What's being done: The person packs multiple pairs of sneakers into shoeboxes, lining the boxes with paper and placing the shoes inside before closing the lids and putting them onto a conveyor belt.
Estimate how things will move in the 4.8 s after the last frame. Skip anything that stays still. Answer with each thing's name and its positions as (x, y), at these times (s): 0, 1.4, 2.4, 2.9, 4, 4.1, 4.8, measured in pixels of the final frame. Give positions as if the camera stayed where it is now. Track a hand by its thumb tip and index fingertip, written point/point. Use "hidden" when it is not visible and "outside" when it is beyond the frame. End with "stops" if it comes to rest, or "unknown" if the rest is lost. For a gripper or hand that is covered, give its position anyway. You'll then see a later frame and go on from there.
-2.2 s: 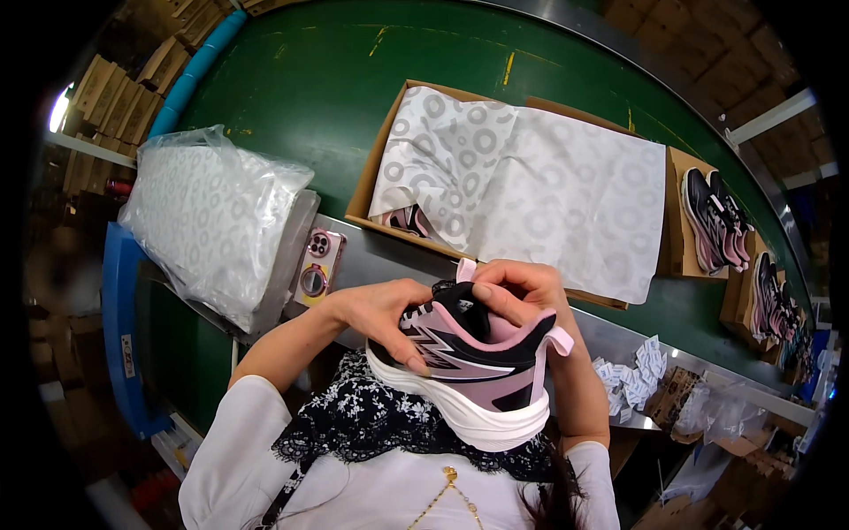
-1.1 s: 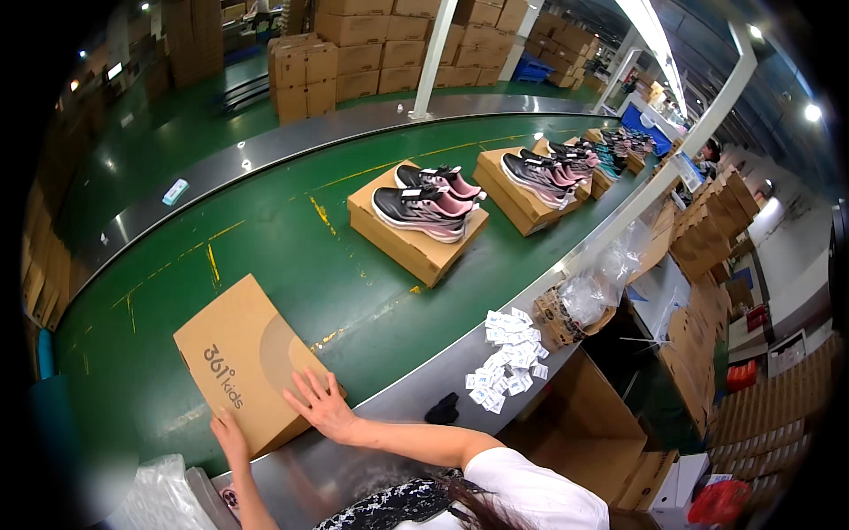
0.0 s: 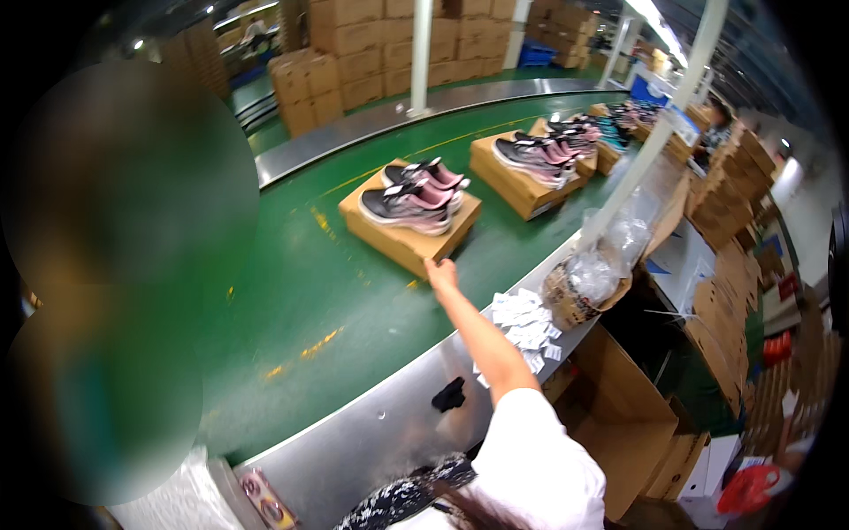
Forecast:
brown cardboard shoebox: (409, 228) (340, 303) (362, 306) (372, 308) (332, 323) stops
black and pink sneaker: (406, 209) (320, 385) (353, 473) stops
black and pink sneaker: (424, 179) (320, 356) (338, 437) stops
white patterned wrapping paper: hidden hidden hidden hidden (187, 505) (187, 510) (169, 499)
small white desiccant packet: hidden hidden hidden (491, 360) (300, 338) stops
small white desiccant packet: hidden hidden hidden hidden (399, 383) (415, 388) (412, 412)
left hand: outside (270, 413)/(263, 399) (328, 413)/(322, 411) (333, 402)/(325, 404) (220, 522)/(219, 529) (215, 518)/(213, 526) (122, 492)/(130, 492)
right hand: (425, 259)/(436, 262) (342, 392)/(345, 365) (366, 366)/(353, 338) (480, 351)/(487, 337) (393, 381)/(392, 372) (412, 390)/(410, 379) (391, 403)/(383, 390)

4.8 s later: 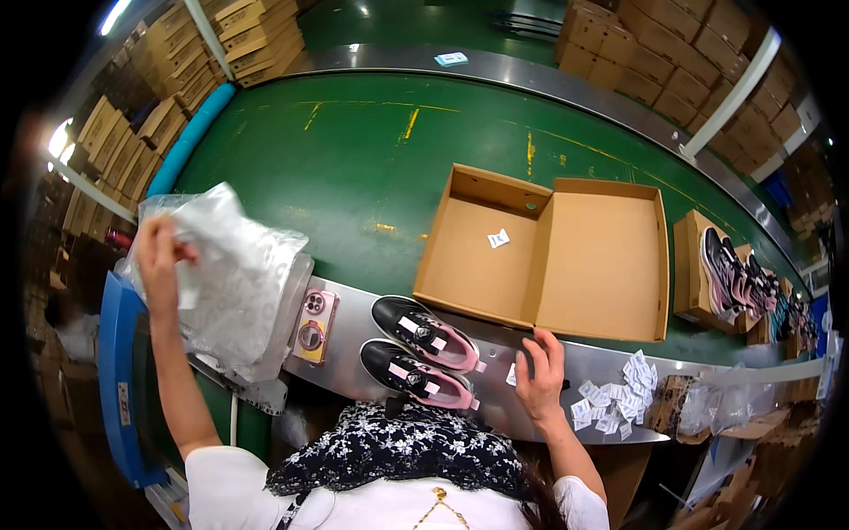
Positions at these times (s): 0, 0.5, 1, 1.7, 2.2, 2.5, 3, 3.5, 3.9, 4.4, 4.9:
brown cardboard shoebox: (541, 254) (541, 254) (541, 254) (541, 254) (541, 254) (541, 254) (541, 254) (541, 254) (541, 254) (541, 254) (461, 217)
black and pink sneaker: (417, 376) (417, 376) (417, 376) (415, 379) (529, 238) (483, 249) hidden hidden hidden hidden hidden
black and pink sneaker: (426, 335) (426, 335) (426, 335) (426, 335) (426, 335) (426, 335) (426, 335) (444, 342) (467, 379) (466, 225) (462, 211)
white patterned wrapping paper: (219, 265) (438, 198) (561, 233) (529, 245) (503, 236) (564, 235) (530, 242) (525, 234) stops
left hand: (169, 225)/(178, 230) (549, 237)/(540, 204) (396, 234)/(369, 214) (373, 245)/(372, 245) (343, 233)/(342, 233) (435, 264)/(437, 235) (469, 288)/(474, 258) (418, 361)/(426, 297) (420, 387)/(447, 335) (454, 225)/(452, 240) (394, 223)/(407, 232)
right hand: (518, 356)/(525, 342) (597, 252)/(610, 242) (706, 340)/(721, 338) (441, 412)/(444, 397) (526, 259)/(523, 263) (449, 265)/(455, 262) (505, 344)/(514, 326) (471, 365)/(480, 340) (480, 318)/(481, 307) (496, 325)/(485, 336) (503, 301)/(524, 273)

